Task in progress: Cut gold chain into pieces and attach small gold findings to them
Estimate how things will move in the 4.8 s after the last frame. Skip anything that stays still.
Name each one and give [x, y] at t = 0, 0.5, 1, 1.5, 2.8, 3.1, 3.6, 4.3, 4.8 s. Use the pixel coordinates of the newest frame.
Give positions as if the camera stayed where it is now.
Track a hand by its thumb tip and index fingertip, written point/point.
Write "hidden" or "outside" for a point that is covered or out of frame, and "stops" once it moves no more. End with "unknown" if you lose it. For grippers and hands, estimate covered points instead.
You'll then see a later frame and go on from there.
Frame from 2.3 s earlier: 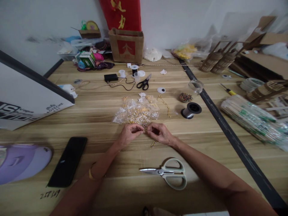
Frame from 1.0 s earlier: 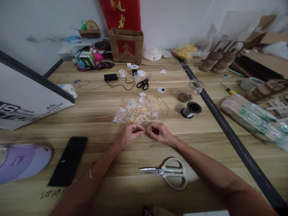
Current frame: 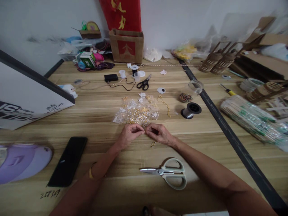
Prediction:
left hand: [145, 133]/[144, 132] [145, 135]/[144, 135] [144, 132]/[143, 134] [143, 132]/[143, 133] [145, 130]/[142, 135] [144, 130]/[141, 135] [142, 132]/[139, 137] [140, 131]/[140, 133] [140, 132]/[140, 134]
right hand: [147, 133]/[147, 134] [148, 131]/[148, 133] [146, 135]/[147, 134] [146, 134]/[145, 134] [150, 128]/[150, 134] [151, 128]/[149, 133] [149, 127]/[148, 130] [142, 134]/[143, 134] [144, 134]/[143, 137]

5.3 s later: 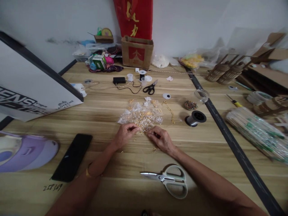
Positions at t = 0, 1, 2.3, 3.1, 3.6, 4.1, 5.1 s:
left hand: [140, 128]/[138, 132] [140, 131]/[140, 134] [137, 128]/[139, 129] [141, 131]/[141, 134] [141, 130]/[142, 131] [142, 129]/[141, 127] [144, 133]/[143, 132]

